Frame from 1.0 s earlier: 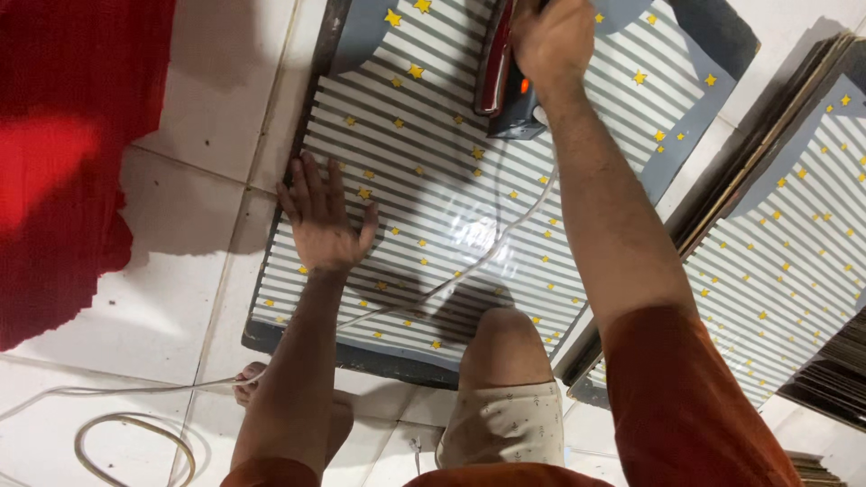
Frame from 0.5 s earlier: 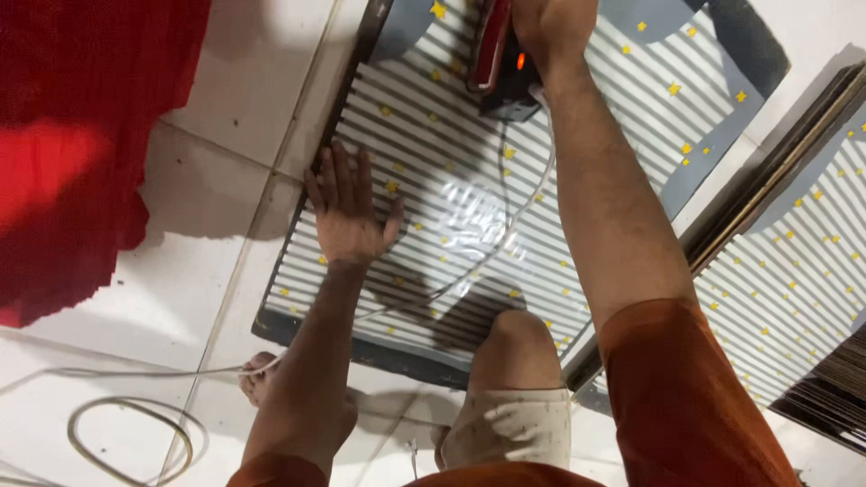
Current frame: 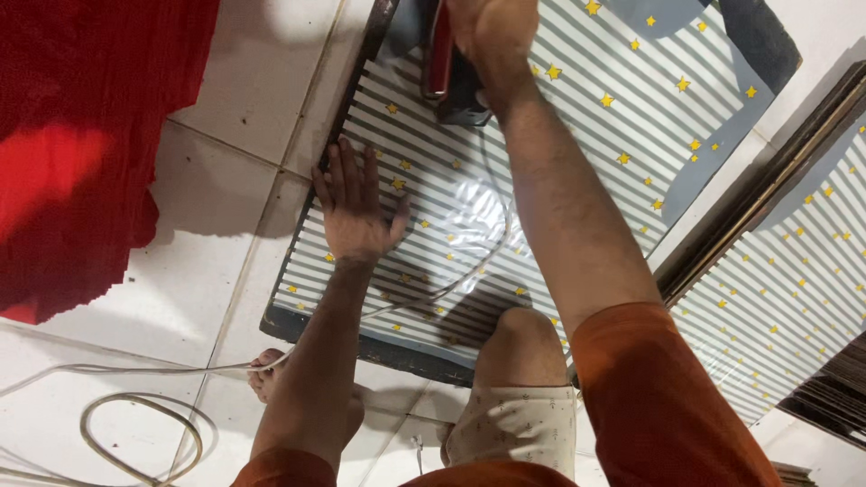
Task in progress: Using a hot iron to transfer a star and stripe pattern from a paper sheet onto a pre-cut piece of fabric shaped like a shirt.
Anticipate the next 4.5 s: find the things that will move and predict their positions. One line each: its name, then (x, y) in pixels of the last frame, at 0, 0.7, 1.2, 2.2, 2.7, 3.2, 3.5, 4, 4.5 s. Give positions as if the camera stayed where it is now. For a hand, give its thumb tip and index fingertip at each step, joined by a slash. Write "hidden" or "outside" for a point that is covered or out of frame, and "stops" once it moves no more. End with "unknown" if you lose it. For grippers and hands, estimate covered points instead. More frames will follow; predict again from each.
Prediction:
red and black clothes iron: (456, 65) (494, 65) (433, 137) (284, 315) (86, 302) (66, 298) stops
white iron power cord: (430, 298) (430, 298) (430, 298) (327, 354) (190, 438) (208, 429) stops
dark board with star-and-stripe sheet and shirt fabric: (507, 173) (507, 173) (507, 173) (507, 173) (507, 173) (507, 173) (481, 222) (515, 217) (589, 244)
left hand: (408, 197)/(367, 150) (405, 198)/(367, 151) (405, 197)/(364, 149) (289, 399)/(279, 379) outside (284, 363)/(266, 339) (277, 314)/(266, 292) (278, 260)/(259, 269) (310, 278)/(306, 263)
right hand: outside/(479, 7) outside/(514, 2) unknown

